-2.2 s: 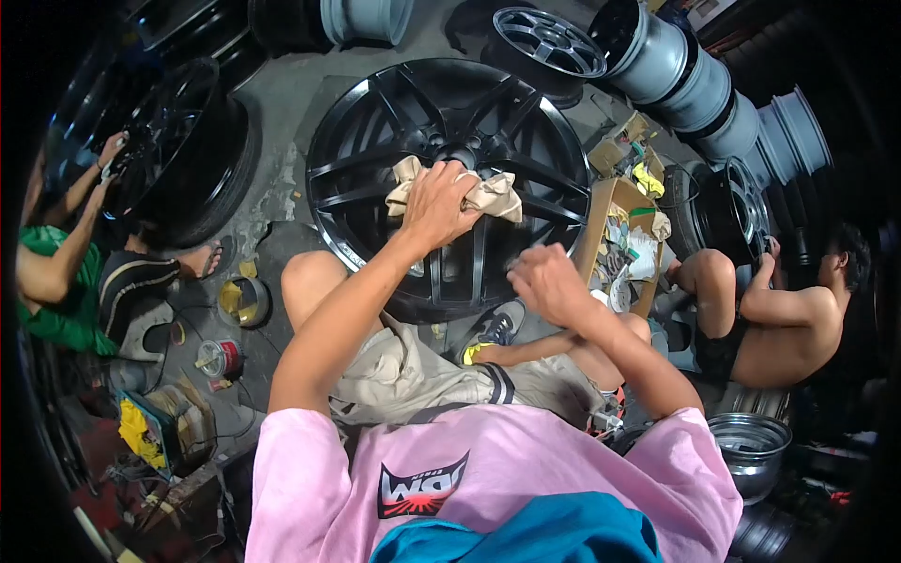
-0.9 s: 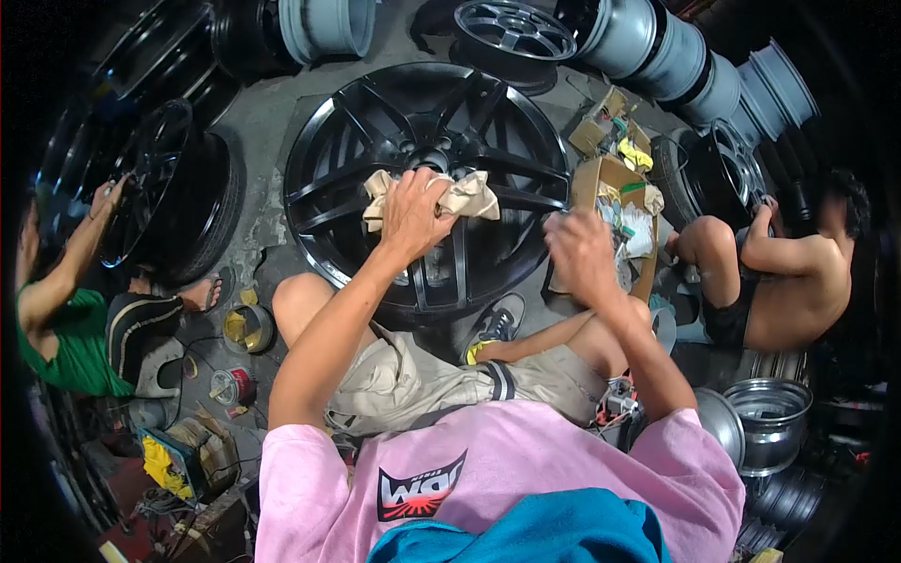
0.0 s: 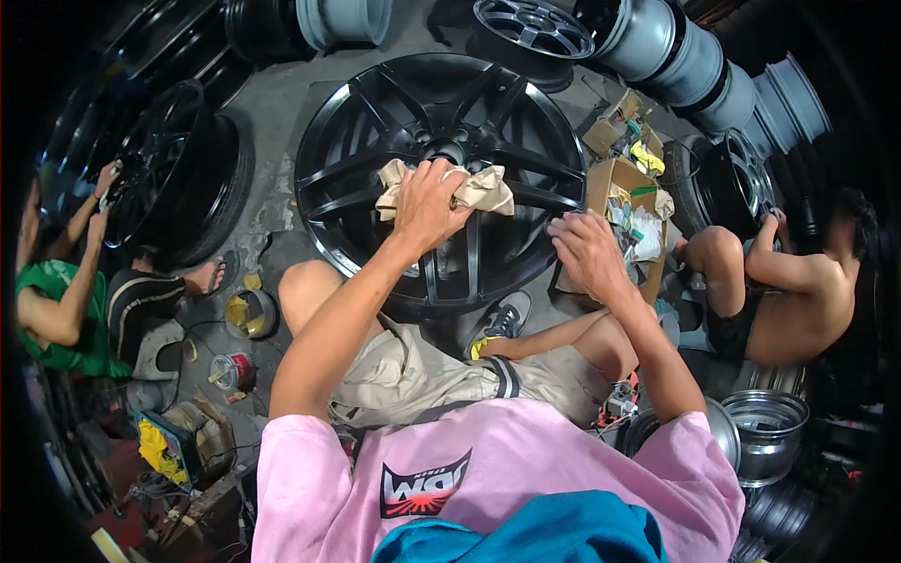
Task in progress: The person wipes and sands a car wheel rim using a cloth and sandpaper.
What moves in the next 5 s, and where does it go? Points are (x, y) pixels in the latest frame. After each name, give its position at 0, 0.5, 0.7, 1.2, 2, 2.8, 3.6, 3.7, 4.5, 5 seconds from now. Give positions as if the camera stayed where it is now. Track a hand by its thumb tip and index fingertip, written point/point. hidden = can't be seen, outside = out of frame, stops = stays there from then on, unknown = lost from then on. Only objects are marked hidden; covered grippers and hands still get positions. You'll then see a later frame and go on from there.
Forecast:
beige cloth: (459, 190) (459, 190) (462, 190) (524, 274) (578, 234) (529, 289) (513, 375) (499, 356) (329, 265) (328, 244)
gray sandpaper piece: (553, 225) (535, 240) (520, 257) (608, 225) (609, 223) (607, 230) (602, 228) (611, 228) hidden hidden
left hand: (470, 202)/(466, 181) (467, 205)/(466, 181) (467, 205)/(468, 180) (518, 292)/(530, 253) (561, 246)/(574, 214) (519, 308)/(541, 280) (502, 371)/(513, 345) (481, 344)/(496, 319) (331, 231)/(333, 230) (323, 214)/(324, 216)
right hand: (556, 244)/(552, 230) (537, 249)/(541, 242) (528, 269)/(528, 263) (618, 215)/(617, 227) (622, 218)/(619, 227) (618, 219)/(615, 230) (617, 216)/(611, 223) (626, 219)/(615, 223) (526, 141)/(534, 151) (528, 143)/(535, 155)

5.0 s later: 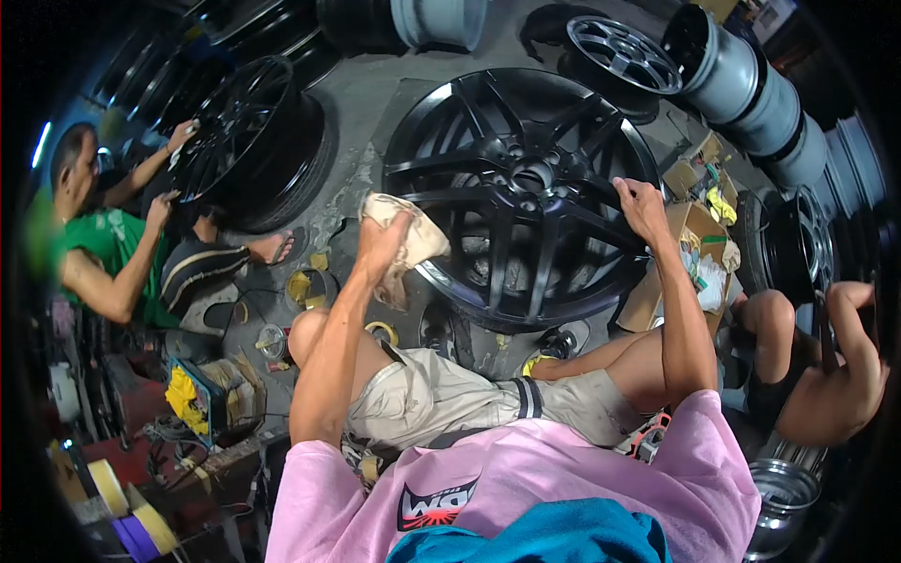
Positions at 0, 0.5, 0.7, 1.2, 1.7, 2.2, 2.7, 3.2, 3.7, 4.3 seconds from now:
beige cloth: (408, 242) (394, 175) (396, 181) (374, 114) (527, 165) (473, 183) (502, 172) (356, 131) (398, 125) (403, 119)
gray sandpaper piece: hidden (616, 225) (619, 228) (616, 238) (615, 241) (616, 237) (632, 231) (637, 236) (553, 163) (509, 160)
left hand: (408, 212)/(408, 214) (400, 156)/(395, 162) (400, 161)/(393, 170) (358, 82)/(383, 105) (574, 206)/(565, 178) (460, 155)/(438, 182) (499, 195)/(486, 162) (345, 144)/(334, 131) (415, 136)/(379, 132) (417, 123)/(384, 122)
right hand: (616, 178)/(621, 191) (603, 211)/(611, 228) (607, 216)/(616, 230) (608, 225)/(612, 222) (610, 226)/(614, 222) (611, 227)/(614, 223) (629, 227)/(636, 232) (628, 225)/(631, 231) (542, 170)/(545, 160) (514, 171)/(507, 157)

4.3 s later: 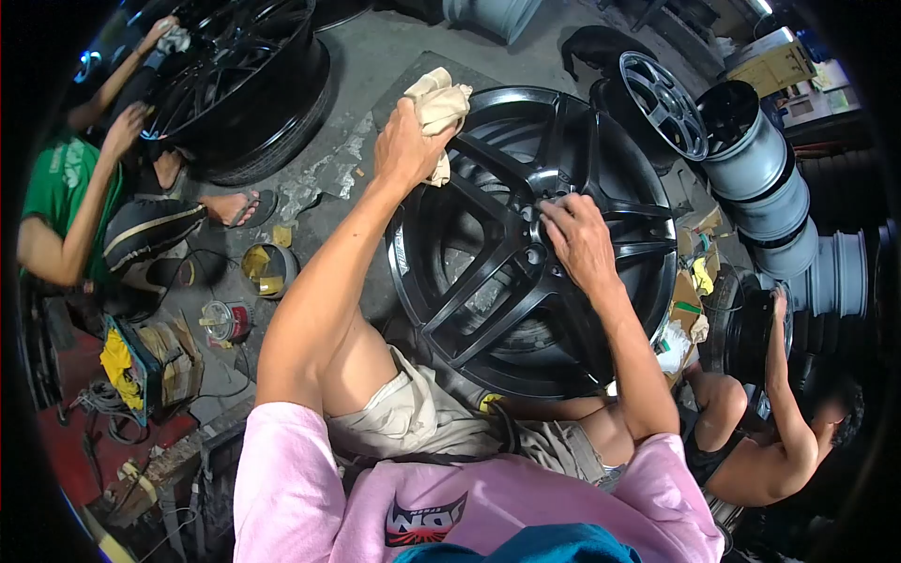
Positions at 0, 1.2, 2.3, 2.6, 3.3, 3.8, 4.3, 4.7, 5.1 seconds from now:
beige cloth: (439, 113) (438, 109) (500, 106) (538, 99) (555, 85) (656, 296) (483, 435) (493, 494) (456, 487)
gray sandpaper piece: (550, 207) (557, 187) (634, 325) (641, 325) (642, 322) (682, 363) (652, 398) (531, 456) (455, 458)
left hand: (457, 125)/(413, 108) (455, 127)/(414, 114) (482, 105)/(495, 81) (522, 93)/(541, 74) (546, 95)/(546, 68) (651, 319)/(672, 314) (464, 443)/(489, 416) (525, 476)/(523, 443) (454, 481)/(454, 451)
right hand: (551, 222)/(549, 204) (557, 199)/(556, 180) (641, 326)/(640, 320) (643, 329)/(645, 322) (644, 325)/(645, 320) (697, 373)/(692, 363) (672, 403)/(667, 392) (540, 450)/(542, 436) (434, 508)/(435, 459)

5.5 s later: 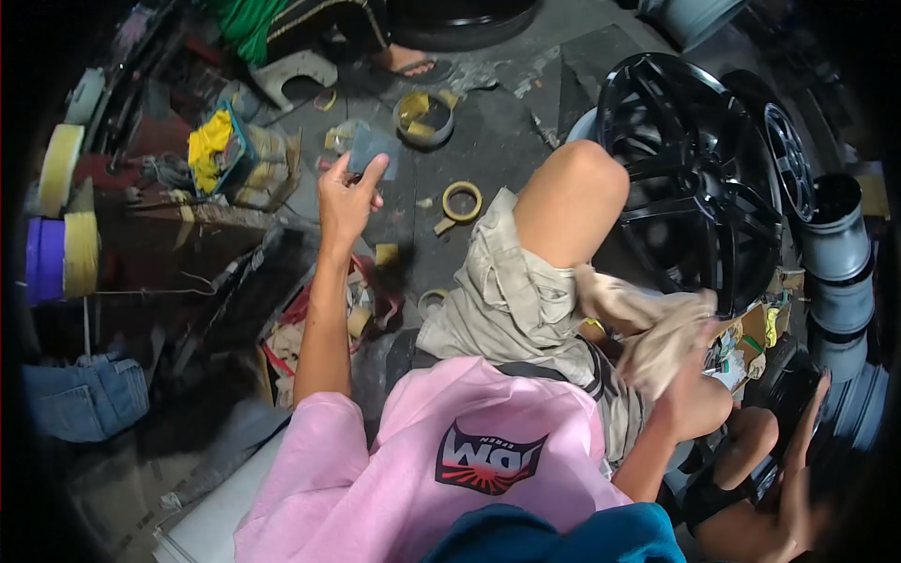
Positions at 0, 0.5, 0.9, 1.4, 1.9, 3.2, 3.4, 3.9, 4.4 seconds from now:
beige cloth: (650, 324) (705, 307) (703, 311) (682, 301) (754, 365) (707, 223) (702, 210) (707, 203) (715, 200)
left hand: (381, 160)/(380, 164) (436, 258)/(432, 255) (574, 240)/(557, 238) (705, 279)/(725, 287) (794, 324)/(797, 293) (658, 224)/(656, 157) (647, 226)/(678, 165) (638, 223)/(643, 193) (631, 255)/(637, 227)
right hand: (700, 318)/(680, 309) (748, 317)/(728, 326) (770, 327)/(738, 300) (716, 361)/(705, 352) (671, 360)/(696, 325) (708, 180)/(722, 174) (694, 205)/(699, 187) (703, 177)/(711, 164) (716, 179)/(724, 158)

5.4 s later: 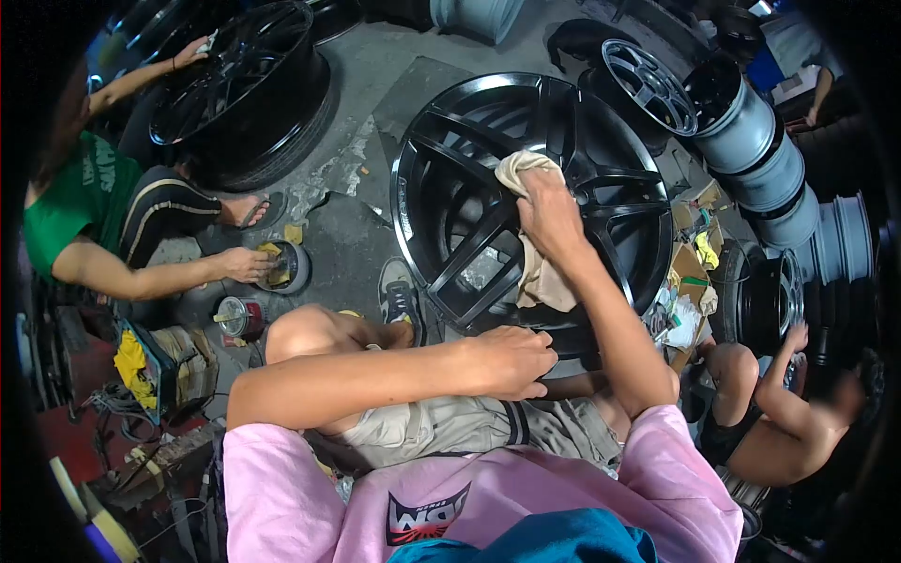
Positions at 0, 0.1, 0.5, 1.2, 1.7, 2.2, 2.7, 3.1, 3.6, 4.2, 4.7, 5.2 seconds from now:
beige cloth: (535, 225) (541, 229) (542, 214) (490, 293) (630, 297) (600, 309) (624, 308) (665, 219) (623, 336) (577, 98) (447, 202) (528, 288)
left hand: (534, 395)/(539, 359) (533, 387)/(529, 359) (500, 349)/(494, 324) (479, 187)/(464, 178) (510, 263)/(512, 206) (492, 269)/(494, 215) (509, 268)/(508, 223) (552, 377)/(563, 334) (510, 384)/(521, 326) (489, 373)/(485, 363) (511, 249)/(495, 247) (481, 89)/(462, 84)
right hand: (524, 198)/(521, 172) (533, 197)/(527, 172) (540, 192)/(534, 167) (478, 333)/(464, 319) (596, 332)/(606, 311) (591, 300)/(597, 290) (600, 335)/(613, 315) (664, 229)/(672, 219) (625, 329)/(637, 317) (514, 76)/(527, 74) (412, 333)/(410, 296) (520, 343)/(529, 328)

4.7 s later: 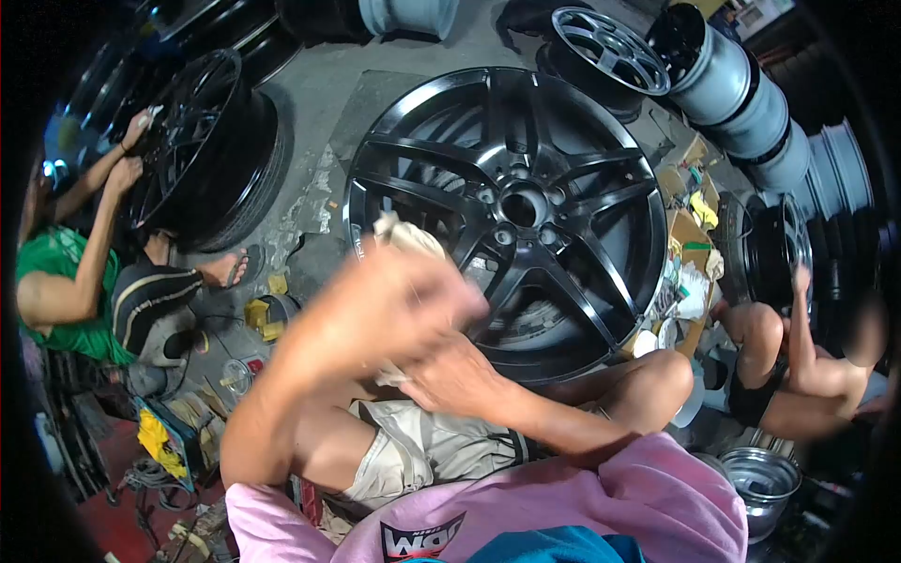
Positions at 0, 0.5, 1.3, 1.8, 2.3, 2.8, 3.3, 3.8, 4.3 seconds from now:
black split-spoke wheel rim: (514, 215) (515, 219) (519, 219) (508, 213) (510, 214) (518, 223) (517, 228) (516, 224) (520, 233)
beige cloth: (405, 242) (506, 297) (503, 294) (616, 369) (542, 421) (566, 386) (655, 208) (659, 271) (719, 259)
left hand: (469, 307)/(454, 302) (424, 99)/(404, 97) (460, 84)/(439, 90) (408, 111)/(391, 119) (404, 109)/(388, 124) (379, 142)/(380, 171) (458, 363)/(475, 393) (372, 272)/(367, 308) (452, 368)/(450, 391)
right hand: (397, 388)/(388, 351) (513, 375)/(520, 358) (502, 378)/(513, 355) (683, 348)/(656, 350) (569, 372)/(548, 385) (611, 350)/(585, 369) (654, 177)/(653, 185) (663, 224)/(659, 221) (750, 225)/(733, 209)

